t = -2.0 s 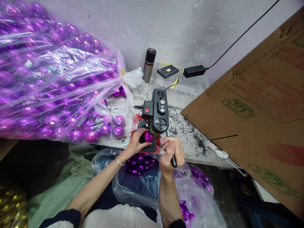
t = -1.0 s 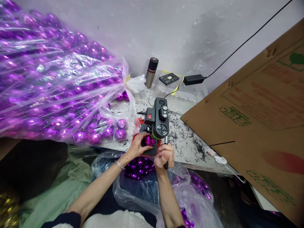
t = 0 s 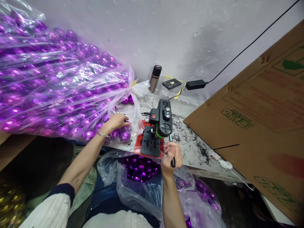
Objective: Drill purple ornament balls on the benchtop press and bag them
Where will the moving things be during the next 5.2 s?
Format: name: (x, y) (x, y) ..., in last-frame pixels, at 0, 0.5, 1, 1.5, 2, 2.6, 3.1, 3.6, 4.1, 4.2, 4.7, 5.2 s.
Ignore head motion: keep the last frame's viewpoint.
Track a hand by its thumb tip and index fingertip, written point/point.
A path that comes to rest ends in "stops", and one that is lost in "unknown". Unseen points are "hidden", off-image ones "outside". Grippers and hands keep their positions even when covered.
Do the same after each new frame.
black drill press lever: (173, 162) (173, 163) (174, 163) (179, 162) (177, 162) (173, 164) (169, 165) (169, 163) (173, 164) (173, 164) (172, 164) (176, 164)
purple ornament ball: (126, 125) (128, 116) (131, 118) (143, 138) (150, 139) (152, 142) (153, 142) (153, 141) (158, 150) (159, 151) (159, 151) hidden
purple ornament ball: (125, 136) (125, 136) (125, 136) (125, 136) (125, 136) (125, 136) (125, 136) (125, 136) (125, 136) (125, 136) (130, 118) (145, 137)
left hand: (132, 124)/(129, 122) (131, 121)/(130, 111) (129, 114)/(130, 113) (144, 137)/(143, 131) (153, 144)/(148, 134) (154, 148)/(152, 137) (155, 148)/(152, 137) (155, 148)/(152, 137) (146, 163)/(152, 157) (138, 142)/(144, 139) (133, 124)/(130, 116) (143, 138)/(145, 134)

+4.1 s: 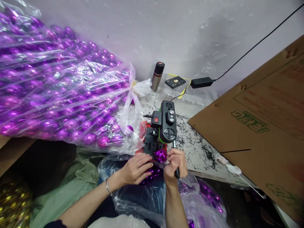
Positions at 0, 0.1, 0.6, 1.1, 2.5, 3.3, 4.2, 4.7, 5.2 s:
black drill press lever: (177, 172) (177, 172) (175, 172) (180, 173) (180, 173) (174, 173) (167, 170) (176, 172) (175, 171)
purple ornament ball: (130, 130) (130, 130) (130, 121) (146, 144) (154, 145) (155, 144) (154, 145) (154, 164) hidden
left hand: (147, 167)/(154, 161) (139, 146)/(146, 142) (134, 126)/(130, 117) (144, 141)/(146, 136) (153, 151)/(153, 138) (157, 152)/(155, 139) (157, 151)/(156, 138) (151, 166)/(155, 154) (129, 118)/(131, 121)
right hand: (175, 155)/(166, 161) (174, 156)/(166, 161) (174, 156)/(165, 161) (177, 154)/(167, 161) (177, 155)/(167, 161) (175, 160)/(164, 161) (171, 160)/(162, 161) (175, 157)/(166, 162) (174, 157)/(165, 160)

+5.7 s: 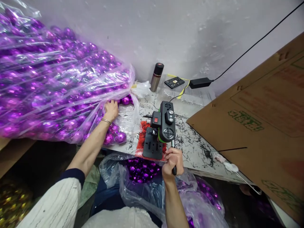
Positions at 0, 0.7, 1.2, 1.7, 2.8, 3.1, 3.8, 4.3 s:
black drill press lever: (174, 169) (177, 169) (181, 167) (180, 168) (172, 169) (171, 168) (177, 167) (175, 169)
purple ornament ball: hidden (137, 129) (146, 141) (154, 143) (155, 143) (155, 143) (151, 161) hidden
left hand: (117, 109)/(117, 106) (135, 128)/(138, 126) (149, 141)/(147, 139) (158, 148)/(154, 137) (159, 149)/(155, 139) (159, 149)/(154, 138) (150, 167)/(152, 153) (132, 102)/(128, 97)
right hand: (172, 155)/(164, 160) (175, 153)/(166, 159) (179, 151)/(168, 158) (177, 152)/(168, 158) (171, 157)/(163, 159) (171, 157)/(163, 158) (175, 152)/(166, 158) (173, 154)/(164, 161)

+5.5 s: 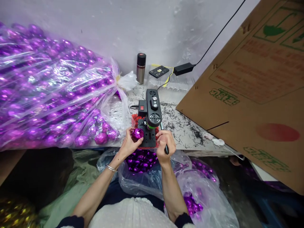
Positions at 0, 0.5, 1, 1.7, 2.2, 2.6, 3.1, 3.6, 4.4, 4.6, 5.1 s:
black drill press lever: (166, 149) (167, 150) (167, 149) (165, 152) (164, 153) (160, 151) (169, 150) (166, 152) (169, 148) stops
purple ornament ball: (137, 134) (145, 133) (147, 132) (148, 134) (149, 134) (149, 134) (151, 147) hidden hidden hidden hidden
purple ornament ball: hidden hidden hidden hidden hidden hidden hidden hidden (133, 132) (138, 134) (143, 131)
left hand: (142, 138)/(136, 128) (147, 139)/(144, 128) (149, 137)/(147, 127) (150, 139)/(148, 128) (151, 140)/(148, 129) (151, 140)/(148, 129) (145, 149)/(144, 137) (124, 99)/(122, 92) (129, 126)/(133, 127) (135, 129)/(134, 129) (146, 134)/(141, 126)
right hand: (164, 136)/(157, 144) (163, 136)/(156, 143) (163, 136)/(156, 143) (162, 141)/(155, 145) (162, 143)/(155, 146) (161, 143)/(155, 146) (165, 136)/(158, 144) (163, 139)/(156, 146) (165, 134)/(158, 142) (164, 135)/(158, 143) (164, 136)/(157, 144)

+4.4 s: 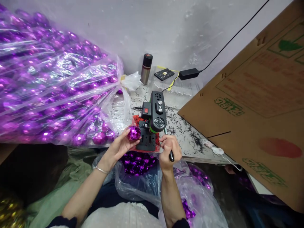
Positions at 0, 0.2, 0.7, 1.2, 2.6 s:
black drill press lever: (171, 156) (171, 156) (170, 157) (169, 157) (165, 159)
purple ornament ball: (134, 134) (138, 136) (143, 133) (146, 136) (148, 137)
left hand: (130, 128)/(133, 128) (135, 131)/(134, 130) (146, 136)/(141, 128) (149, 141)/(145, 131) (152, 142)/(147, 131)
right hand: (168, 140)/(159, 148) (166, 141)/(159, 149) (166, 142)/(159, 150) (166, 142)/(159, 149) (166, 148)/(157, 151)

